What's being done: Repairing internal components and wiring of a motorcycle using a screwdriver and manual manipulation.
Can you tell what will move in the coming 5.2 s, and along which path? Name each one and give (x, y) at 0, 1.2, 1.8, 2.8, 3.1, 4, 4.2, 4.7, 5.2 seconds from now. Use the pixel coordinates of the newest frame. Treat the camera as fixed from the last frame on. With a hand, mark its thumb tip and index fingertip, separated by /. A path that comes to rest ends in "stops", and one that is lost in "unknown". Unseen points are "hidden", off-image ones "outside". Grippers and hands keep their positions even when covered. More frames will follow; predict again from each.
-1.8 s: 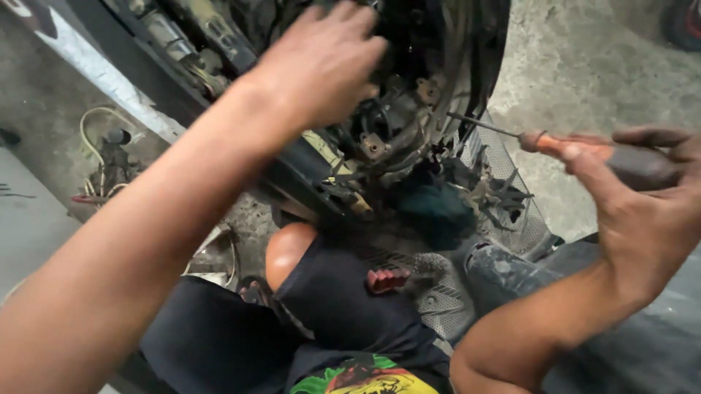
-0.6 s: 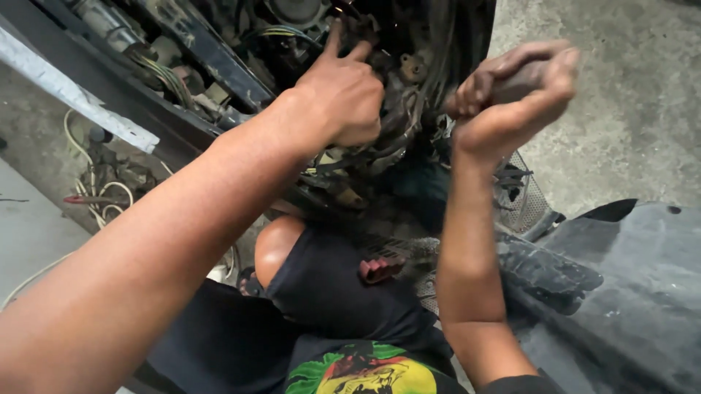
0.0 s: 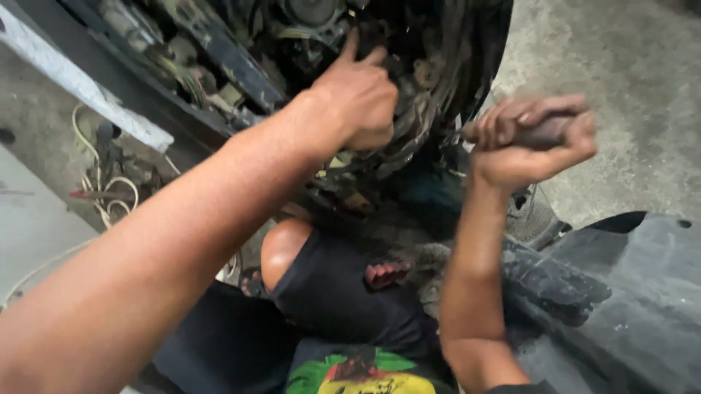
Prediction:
orange-handled screwdriver: (509, 134) (504, 143) (505, 142) (520, 124) (513, 114) (474, 61) (474, 67) (458, 82) (438, 111)
left hand: (379, 113)/(365, 115) (380, 114)/(374, 111) (318, 67)/(333, 60) (333, 86)/(344, 78) (330, 95)/(346, 79) (305, 97)/(309, 98) (330, 135)/(310, 110) (313, 132)/(295, 134) (317, 141)/(292, 142)
right hand: (582, 136)/(539, 102) (578, 134)/(517, 139) (605, 134)/(539, 135) (617, 100)/(550, 114) (623, 111)/(561, 95) (478, 62)/(512, 24) (459, 85)/(496, 55) (447, 79)/(522, 101) (430, 103)/(505, 145)

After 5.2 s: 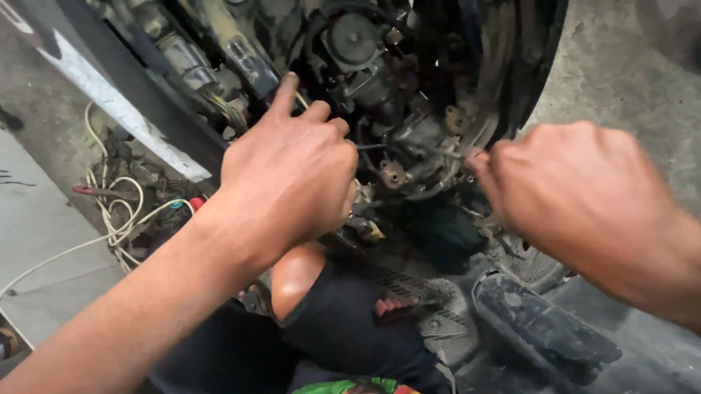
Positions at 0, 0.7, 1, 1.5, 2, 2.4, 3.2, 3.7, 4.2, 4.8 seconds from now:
orange-handled screwdriver: (478, 160) (453, 100) (453, 116) (453, 139) (460, 127) (459, 135) (448, 117) (452, 115) (473, 91) (545, 79)
left hand: (351, 176)/(323, 173) (351, 177)/(325, 171) (346, 175)/(325, 172) (341, 177)/(314, 180) (343, 174)/(315, 178) (345, 178)/(320, 174) (341, 173)/(318, 176) (342, 172)/(319, 177) (344, 172)/(322, 176) (355, 164)/(343, 144)
right hand: (471, 151)/(544, 202) (456, 91)/(505, 96) (448, 137)/(477, 163) (490, 153)/(482, 146) (470, 139)/(492, 121) (474, 132)/(491, 135) (466, 126)/(487, 125) (461, 128)/(502, 130) (467, 87)/(529, 90) (509, 94)/(528, 81)

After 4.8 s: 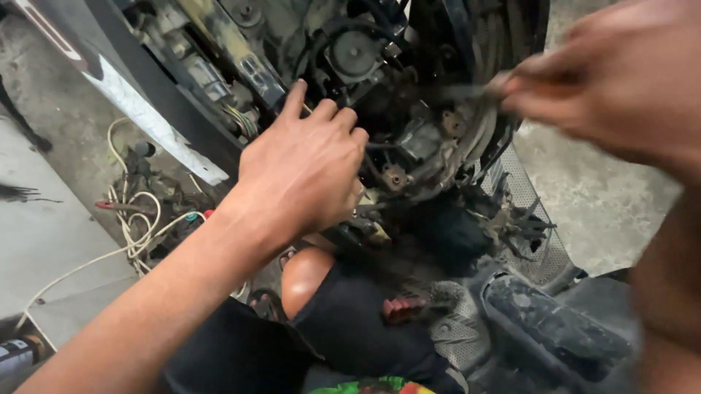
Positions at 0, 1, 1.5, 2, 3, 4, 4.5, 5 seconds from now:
orange-handled screwdriver: (520, 88) (558, 163) (599, 212) (498, 251) (483, 256) stops
dirty dark green rag: (473, 230) (473, 230) (473, 230) (473, 230) (571, 151) (428, 179) (432, 150) hidden
left hand: (355, 173)/(344, 155) (474, 52)/(475, 89) (374, 185)/(353, 170) (388, 182)/(364, 162) (375, 105)/(362, 83) (346, 98)/(340, 77) (351, 102)/(334, 89) (390, 152)/(403, 116)
right hand: (492, 102)/(511, 90) (543, 164)/(564, 154) (589, 212)/(593, 223) (484, 260)/(519, 212) (554, 116)/(641, 101) (402, 113)/(410, 120) (464, 105)/(468, 93) unknown

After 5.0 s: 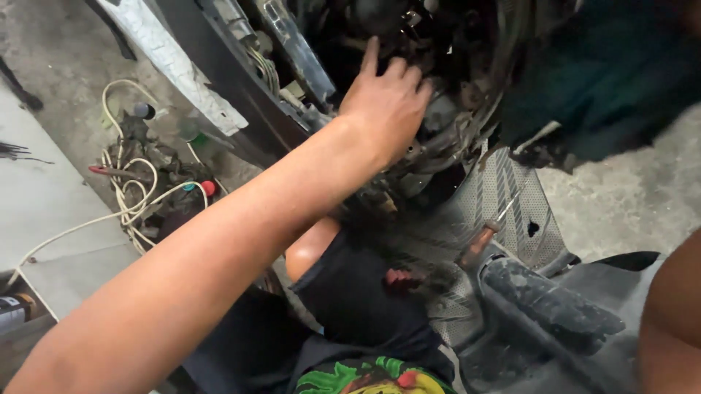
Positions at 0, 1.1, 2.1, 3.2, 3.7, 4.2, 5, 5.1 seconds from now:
dirty dark green rag: hidden (444, 143) (451, 113) hidden (585, 197) (554, 190) stops
white brush with red handle: (427, 279) (427, 279) (427, 279) (427, 279) (429, 275) (519, 175) (491, 184) (477, 176)
left hand: (409, 119)/(425, 84) (375, 143)/(372, 158) (375, 143)/(368, 155) (377, 128)/(386, 119) (415, 282)/(409, 276) (478, 236)/(446, 223) (423, 112)/(413, 82) (418, 119)/(404, 95)

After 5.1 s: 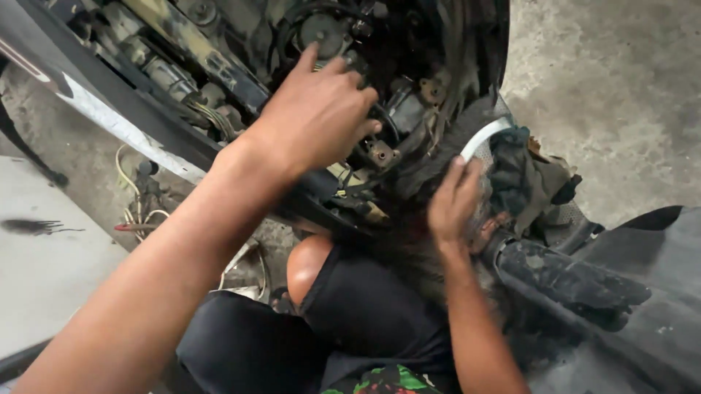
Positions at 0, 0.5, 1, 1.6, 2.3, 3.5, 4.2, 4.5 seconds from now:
white brush with red handle: (460, 166) (440, 174) (438, 187) (447, 163) (478, 173) (438, 185) (437, 194) (433, 197)
left hand: (376, 127)/(359, 107) (346, 108)/(359, 90) (359, 115)/(354, 102) (364, 118)/(355, 108) (340, 115)/(346, 124) (354, 111)/(347, 125) (336, 124)/(344, 134) (340, 120)/(348, 125)
right hand: (463, 161)/(458, 166) (436, 165)/(437, 175) (432, 175)/(433, 184) (446, 151)/(444, 157) (477, 183)/(476, 167) (441, 186)/(425, 206) (433, 186)/(427, 213) (428, 191)/(418, 210)

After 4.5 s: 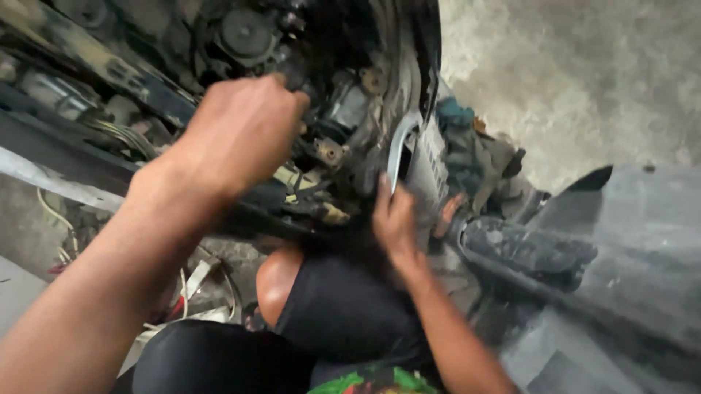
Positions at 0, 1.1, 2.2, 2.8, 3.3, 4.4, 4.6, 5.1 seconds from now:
white brush with red handle: (391, 186) (391, 175) (389, 196) (404, 186) (389, 204) (398, 182) (401, 198) (400, 179)
left hand: (281, 118)/(292, 122) (292, 125)/(287, 121) (294, 129)/(288, 122) (299, 131)/(285, 123) (288, 127)/(284, 124) (291, 128)/(288, 128) (278, 126)/(289, 129) (306, 138)/(291, 133)
right hand: (386, 180)/(379, 201) (383, 174)/(377, 200) (387, 186)/(377, 211) (403, 183)/(393, 200) (386, 187)/(381, 215) (390, 175)/(384, 204) (395, 187)/(391, 211) (392, 177)/(391, 206)

